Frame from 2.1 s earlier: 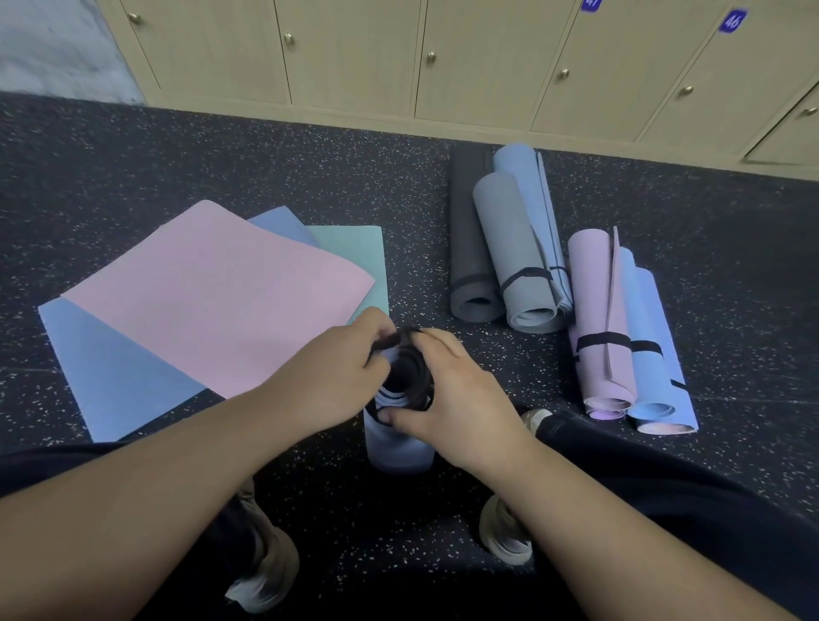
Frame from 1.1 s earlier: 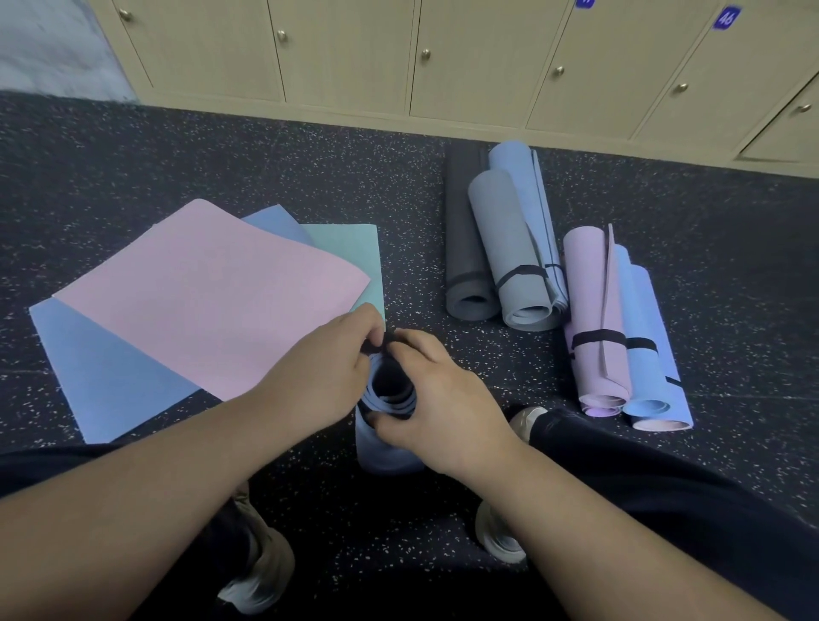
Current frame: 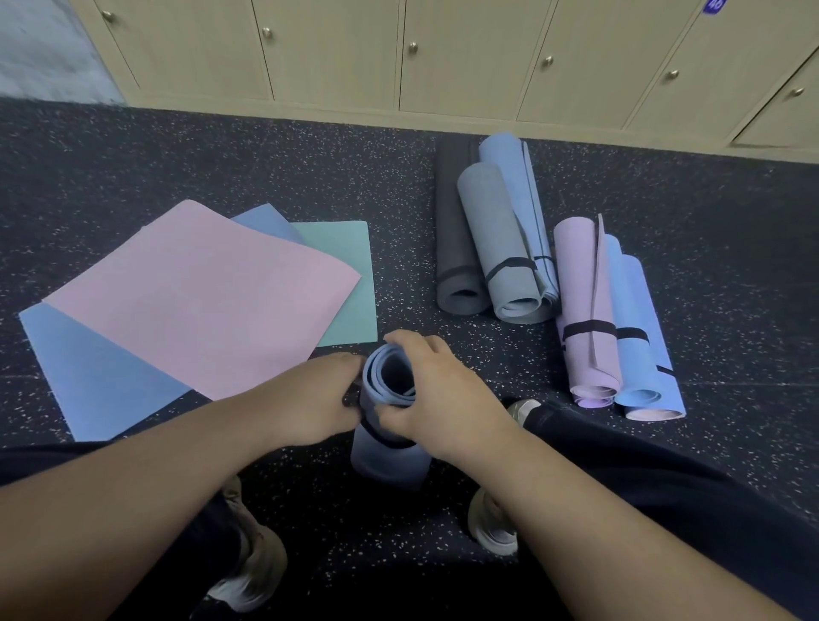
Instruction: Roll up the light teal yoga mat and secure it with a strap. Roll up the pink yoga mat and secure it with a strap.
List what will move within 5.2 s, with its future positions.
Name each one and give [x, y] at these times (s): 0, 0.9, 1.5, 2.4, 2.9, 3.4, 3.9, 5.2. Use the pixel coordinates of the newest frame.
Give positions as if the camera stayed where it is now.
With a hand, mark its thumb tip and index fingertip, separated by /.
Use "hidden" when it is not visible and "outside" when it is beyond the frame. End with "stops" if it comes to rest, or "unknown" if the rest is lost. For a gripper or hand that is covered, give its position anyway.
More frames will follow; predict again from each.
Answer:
rolled blue yoga mat: [390, 423] [344, 319] [327, 299] [524, 214] [558, 225] [549, 241] [533, 239] [533, 239]
black elastic strap: [376, 429] [366, 343] [360, 283] [535, 239] [566, 238] [555, 262] stops
left hand: [358, 411]/[374, 394] [368, 372]/[393, 286] [307, 341]/[365, 291] [487, 310]/[523, 258] [524, 318]/[536, 286] [502, 315]/[512, 283] [334, 309]/[343, 281] [283, 374]/[288, 358]
right hand: [376, 401]/[379, 328] [392, 376]/[380, 326] [348, 397]/[396, 339] [535, 307]/[579, 267] [561, 286]/[591, 273] [547, 288]/[557, 262] [408, 288]/[411, 260] [314, 368]/[310, 349]

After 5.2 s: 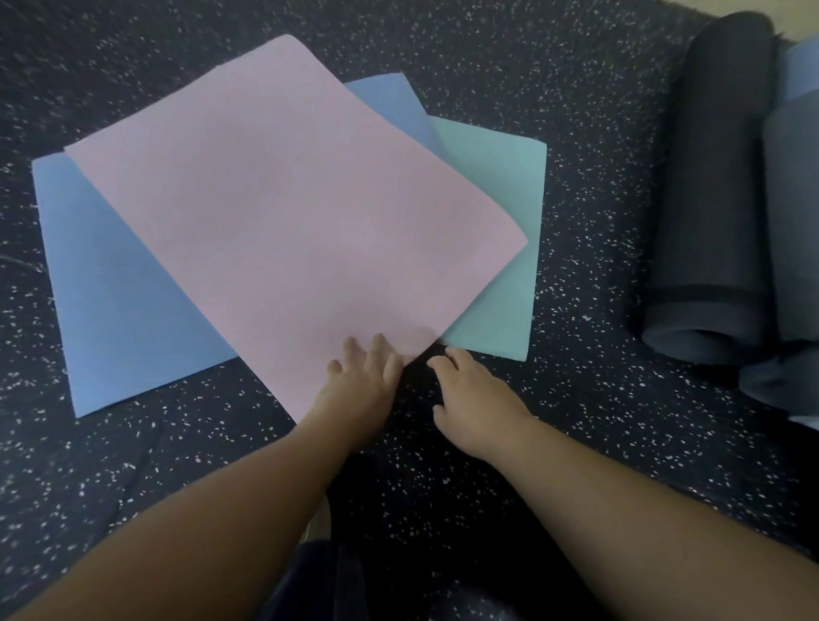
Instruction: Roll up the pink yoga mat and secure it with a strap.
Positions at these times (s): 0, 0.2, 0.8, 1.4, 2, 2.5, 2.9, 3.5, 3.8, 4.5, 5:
pink yoga mat with teal underside: [294, 224] [297, 224] [295, 206] [501, 9] outside [681, 227] [530, 253] [478, 278] [475, 280] [470, 294] [473, 298]
left hand: [376, 380]/[386, 349] [373, 381]/[386, 357] [381, 359]/[389, 350] [453, 337]/[433, 237] [551, 245]/[601, 195] [593, 339]/[613, 352] [446, 403]/[479, 384] [417, 418]/[429, 380] [398, 440]/[413, 401] [358, 494]/[402, 458] [395, 442]/[421, 430]
right hand: [432, 399]/[429, 356] [439, 393]/[418, 363] [402, 342]/[392, 314] [496, 208]/[511, 160] [681, 272]/[700, 215] [667, 412]/[663, 387] [551, 411]/[556, 429] [543, 413]/[522, 390] [515, 447]/[502, 401] [518, 474]/[483, 435] [524, 459]/[498, 435]

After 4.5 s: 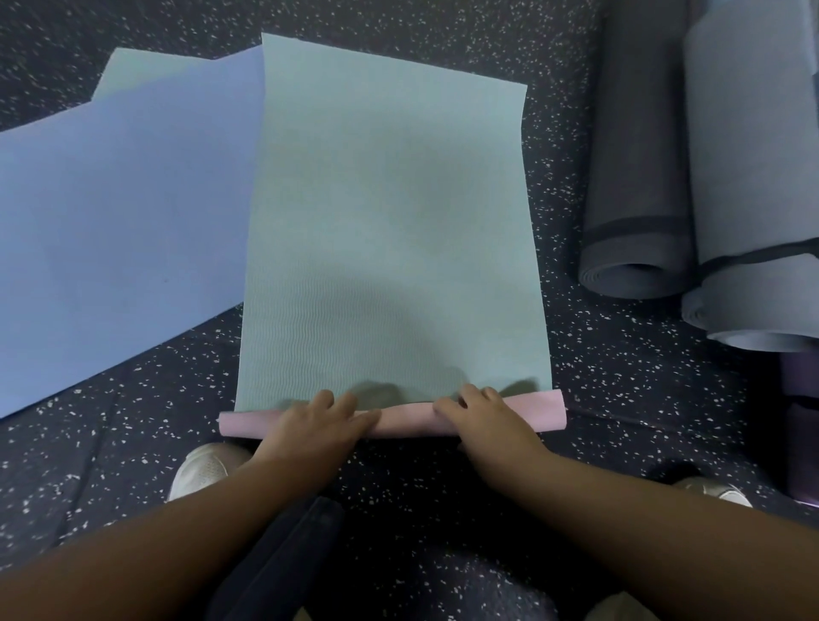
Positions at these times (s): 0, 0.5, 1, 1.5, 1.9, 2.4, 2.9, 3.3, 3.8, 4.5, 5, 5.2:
pink yoga mat with teal underside: [393, 256] [394, 260] [395, 261] [397, 257] [397, 255] [396, 255] [397, 247] [396, 241] [399, 231] [396, 303] stops
left hand: [314, 472]/[355, 431] [341, 416]/[371, 401] [353, 420]/[355, 400] [332, 397]/[356, 379] [366, 348]/[375, 340] [350, 421]/[405, 372] [373, 363]/[410, 330] [362, 322]/[408, 291] [370, 312]/[397, 267] [348, 398]/[385, 360] [363, 397]/[381, 358] [352, 418]/[366, 367]
right hand: [470, 431]/[433, 398] [474, 416]/[449, 396] [466, 392]/[453, 389] [477, 391]/[457, 374] [457, 467]/[465, 394] [456, 457]/[451, 369] [485, 448]/[460, 371] [448, 414]/[448, 326] [452, 379]/[452, 295] [472, 433]/[463, 383] [477, 435]/[472, 383] [472, 400]/[470, 376]

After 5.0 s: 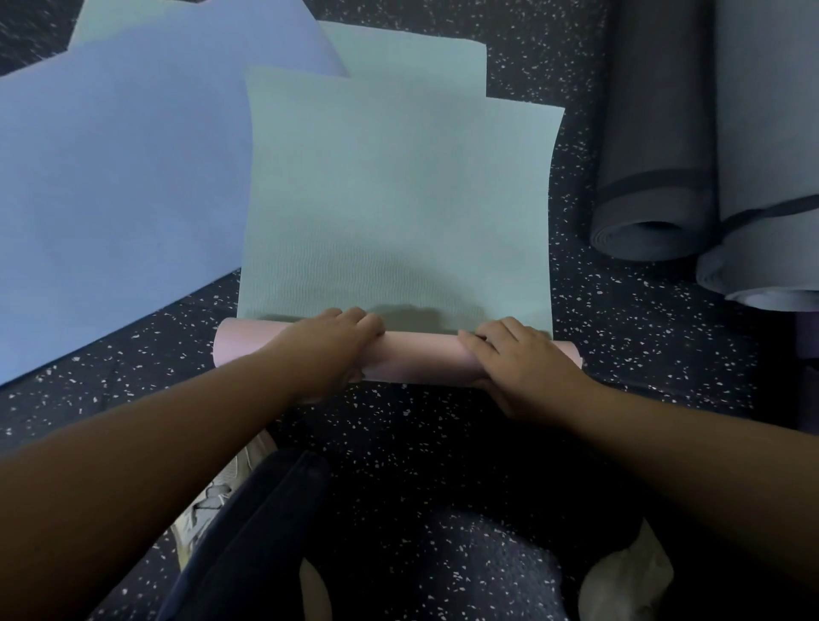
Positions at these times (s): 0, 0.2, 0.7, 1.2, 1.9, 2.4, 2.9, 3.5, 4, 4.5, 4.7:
pink yoga mat with teal underside: [399, 269] [398, 267] [398, 259] [398, 258] [399, 252] [399, 241] [401, 235] [400, 227] [391, 323] [392, 300] [390, 296]
left hand: [367, 362]/[385, 323] [356, 383]/[369, 332] [359, 327]/[393, 301] [349, 322]/[393, 291] [362, 292]/[394, 274] [366, 348]/[382, 289] [380, 339]/[390, 254] [353, 278]/[376, 235] [373, 390]/[383, 343] [387, 335]/[392, 300] [369, 346]/[403, 301]
right hand: [483, 399]/[478, 348] [479, 364]/[476, 341] [473, 322]/[463, 298] [477, 321]/[472, 300] [485, 355]/[463, 320] [466, 331]/[458, 262] [476, 315]/[477, 247] [487, 295]/[488, 238] [490, 400]/[505, 353] [477, 323]/[475, 280] [479, 305]/[479, 273]

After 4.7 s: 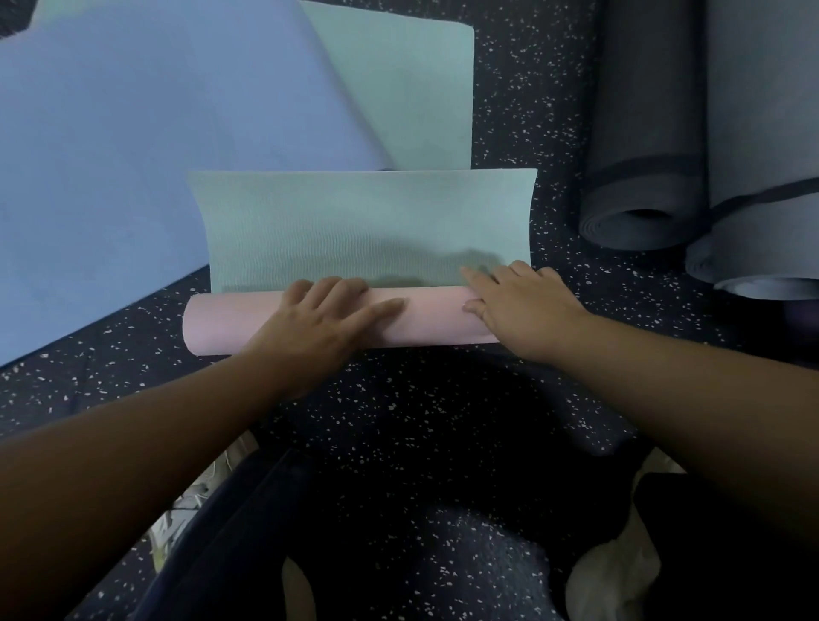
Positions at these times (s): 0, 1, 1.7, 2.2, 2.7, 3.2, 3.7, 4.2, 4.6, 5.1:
pink yoga mat with teal underside: [374, 287] [375, 273] [374, 266] [373, 256] [370, 293] [370, 330] [367, 319] [366, 305] [365, 293] [362, 280]
left hand: [352, 339]/[386, 293] [384, 288]/[391, 246] [380, 337]/[408, 263] [368, 282]/[412, 238] [353, 328]/[412, 262] [366, 376]/[412, 298] [391, 346]/[396, 293] [363, 356]/[402, 287] [397, 326]/[414, 243] [389, 307]/[401, 249]
right hand: [465, 296]/[465, 263] [481, 315]/[447, 250] [469, 320]/[457, 235] [477, 312]/[456, 229] [467, 331]/[456, 274] [463, 366]/[454, 324] [466, 336]/[450, 296] [458, 291]/[451, 257] [471, 314]/[465, 280] [457, 352]/[458, 257]

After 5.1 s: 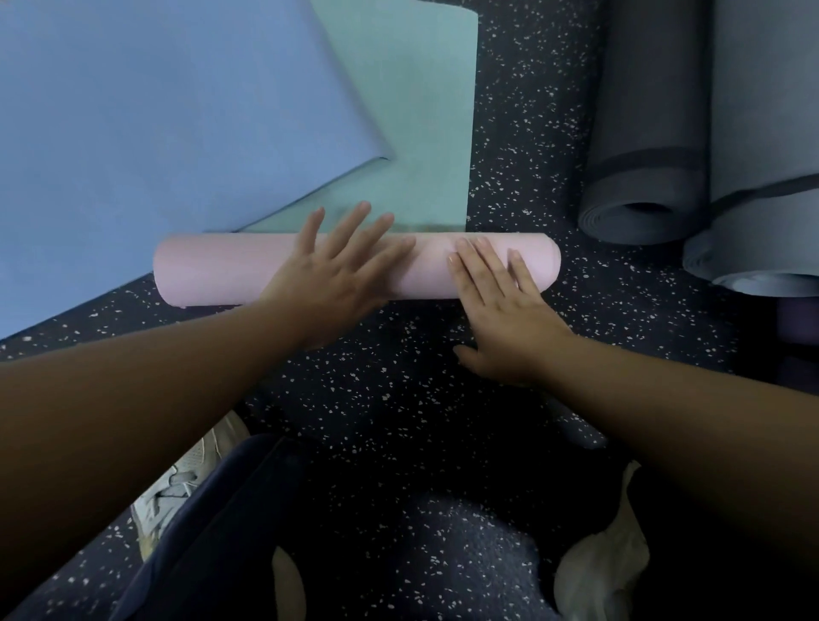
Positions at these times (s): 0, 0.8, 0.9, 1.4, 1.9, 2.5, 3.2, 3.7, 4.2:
pink yoga mat with teal underside: [358, 268] [357, 261] [356, 264] [362, 321] [357, 327] [350, 322] stops
black elastic strap: hidden hidden hidden hidden hidden hidden [538, 363] [569, 358] [556, 349]
left hand: [385, 296]/[398, 237] [354, 284]/[392, 211] [358, 285]/[395, 214] [354, 366]/[387, 282] [401, 357]/[430, 271] [412, 360]/[412, 283] [413, 365]/[414, 283] [441, 351]/[430, 273] [432, 371]/[439, 279]
right hand: [453, 343]/[456, 246] [454, 308]/[450, 217] [459, 307]/[449, 217] [491, 351]/[485, 284] [492, 362]/[498, 278] [545, 456]/[527, 395] [548, 402]/[517, 362] [581, 359]/[562, 342] [568, 344]/[545, 310]

